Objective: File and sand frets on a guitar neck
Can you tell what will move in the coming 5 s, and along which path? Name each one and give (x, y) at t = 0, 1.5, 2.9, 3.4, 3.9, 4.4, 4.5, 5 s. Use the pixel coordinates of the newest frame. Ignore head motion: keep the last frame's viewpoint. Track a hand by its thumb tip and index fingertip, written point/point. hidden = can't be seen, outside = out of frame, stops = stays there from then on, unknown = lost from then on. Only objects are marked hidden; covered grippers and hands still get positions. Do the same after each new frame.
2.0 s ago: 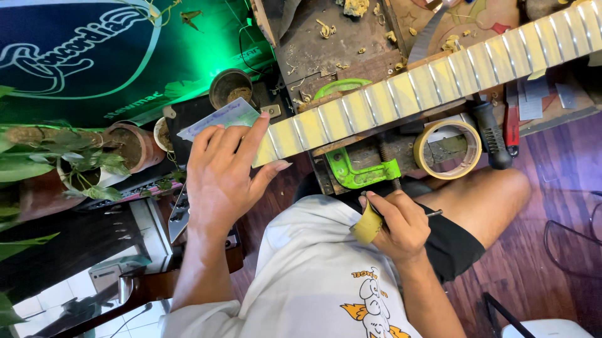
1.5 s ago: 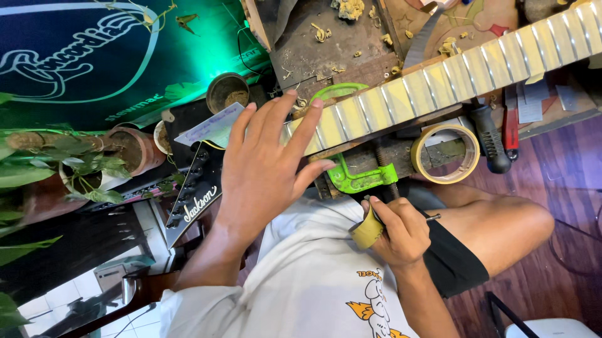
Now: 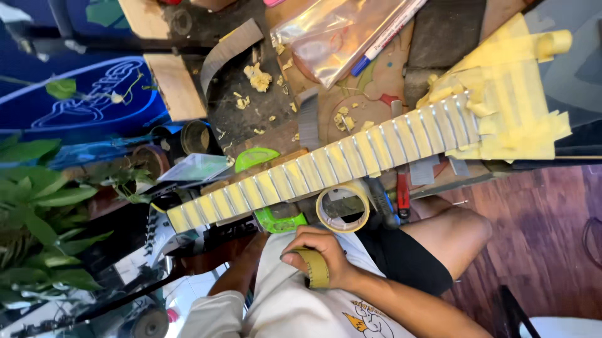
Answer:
curled yellow-backed sandpaper strip: (315, 267) (304, 281) (282, 265) (278, 279) (288, 274) (295, 280) (285, 295) (245, 296)
left hand: (279, 240)/(283, 231) (271, 225)/(268, 226) (264, 208)/(260, 206) (261, 208)/(262, 207) (222, 226)/(219, 207) (223, 263)/(231, 257) (223, 278)/(230, 269) (222, 285)/(228, 274)
right hand: (284, 255)/(285, 255) (280, 260)/(281, 261) (270, 254)/(274, 247) (270, 258)/(274, 255) (278, 256)/(286, 255) (284, 257)/(292, 255) (274, 268)/(282, 263) (249, 276)/(256, 267)

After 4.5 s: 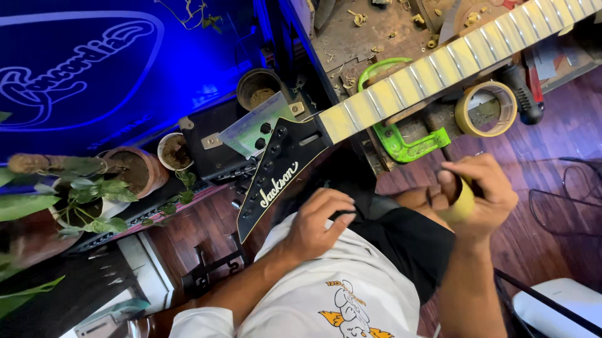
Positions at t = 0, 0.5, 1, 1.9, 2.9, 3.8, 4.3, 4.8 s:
curled yellow-backed sandpaper strip: (461, 201) (418, 206) (419, 219) (411, 218) (419, 235) (388, 231) (356, 208) (388, 163)
left hand: (350, 213)/(352, 206) (394, 188)/(394, 177) (404, 198)/(403, 187) (402, 196)/(408, 194) (403, 211)/(402, 204) (359, 221)/(369, 221) (332, 191)/(341, 198) (343, 127)/(340, 102)
right hand: (439, 170)/(444, 165) (394, 198)/(402, 184) (397, 215)/(407, 202) (405, 211)/(418, 199) (389, 219)/(414, 211) (392, 233)/(387, 223) (355, 218)/(352, 210) (371, 140)/(385, 130)

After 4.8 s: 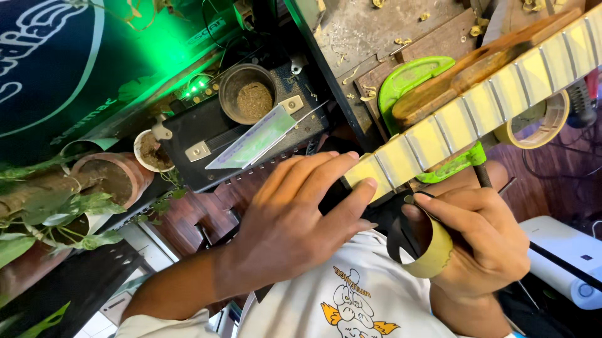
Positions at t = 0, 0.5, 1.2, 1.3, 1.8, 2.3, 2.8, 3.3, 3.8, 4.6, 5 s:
curled yellow-backed sandpaper strip: (428, 246) (409, 236) (384, 227) (393, 239) (379, 217) (367, 199) (385, 227) (393, 237) (379, 217) (374, 209) (421, 253)
left hand: (376, 219)/(371, 184) (364, 210)/(358, 167) (358, 205)/(344, 154) (362, 206)/(346, 154) (357, 206)/(345, 156) (354, 205)/(343, 155) (359, 209)/(344, 154) (360, 208)/(345, 155) (355, 207)/(345, 155) (351, 207)/(344, 155) (356, 205)/(344, 154)
right hand: (403, 206)/(422, 199) (391, 197)/(406, 191) (373, 192)/(387, 168) (384, 204)/(398, 185) (379, 183)/(387, 167) (373, 164)/(374, 148) (377, 188)/(389, 168) (381, 206)/(398, 186) (377, 185)/(388, 166) (375, 180)/(384, 158) (401, 216)/(421, 204)

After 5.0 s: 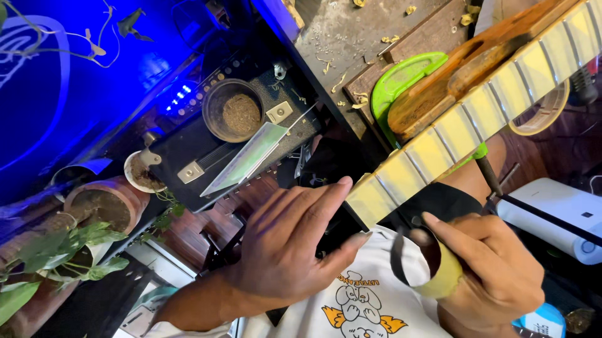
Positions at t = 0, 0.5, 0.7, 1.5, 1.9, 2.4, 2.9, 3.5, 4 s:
curled yellow-backed sandpaper strip: (435, 268) (396, 243) (392, 244) (406, 255) (404, 253) (376, 223) (383, 232) (382, 236) (380, 224)
right hand: (411, 229)/(430, 216) (392, 206)/(396, 190) (389, 200)/(397, 188) (392, 205)/(402, 194) (391, 199)/(397, 191) (373, 179)/(381, 165) (375, 189)/(383, 174) (379, 197)/(387, 180) (377, 187)/(382, 172)

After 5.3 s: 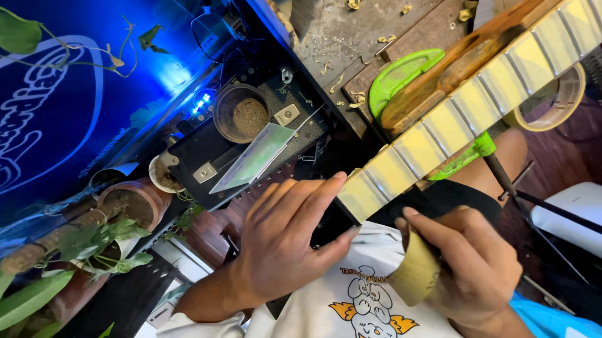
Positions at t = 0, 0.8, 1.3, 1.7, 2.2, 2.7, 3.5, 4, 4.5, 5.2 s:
curled yellow-backed sandpaper strip: (415, 267) (377, 221) (379, 221) (388, 235) (378, 230) (363, 213) (393, 241) (371, 225) (453, 267) (411, 245)
right hand: (393, 227)/(408, 209) (363, 192)/(373, 167) (369, 192)/(374, 167) (377, 207)/(382, 179) (373, 199)/(377, 178) (361, 186)/(367, 162) (381, 211)/(388, 181) (376, 193)/(374, 174) (425, 227)/(444, 219) (392, 206)/(406, 197)

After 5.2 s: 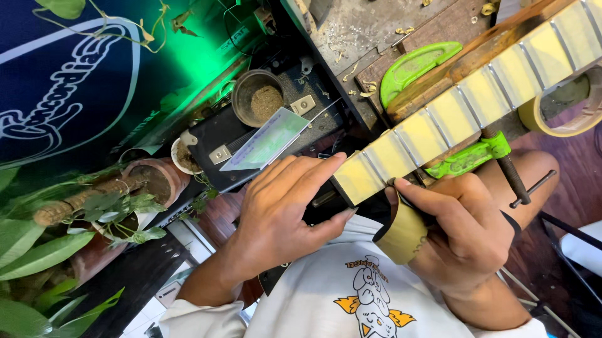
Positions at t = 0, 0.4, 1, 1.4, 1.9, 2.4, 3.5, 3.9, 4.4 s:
curled yellow-backed sandpaper strip: (403, 231) (348, 187) (417, 252) (439, 259) (403, 244) (368, 200) (385, 221) (382, 225) (351, 191)
left hand: (352, 203)/(341, 155) (340, 201)/(340, 155) (352, 204)/(339, 156) (354, 204)/(342, 156) (351, 202)/(341, 158) (347, 202)/(339, 155) (346, 202)/(338, 152) (345, 204)/(339, 154) (337, 200)/(339, 156)
right hand: (389, 192)/(403, 183) (365, 164)/(363, 141) (400, 228)/(411, 203) (424, 213)/(433, 209) (395, 203)/(399, 189) (371, 174)/(378, 157) (379, 185)/(385, 164) (383, 186)/(385, 171) (361, 166)/(365, 142)

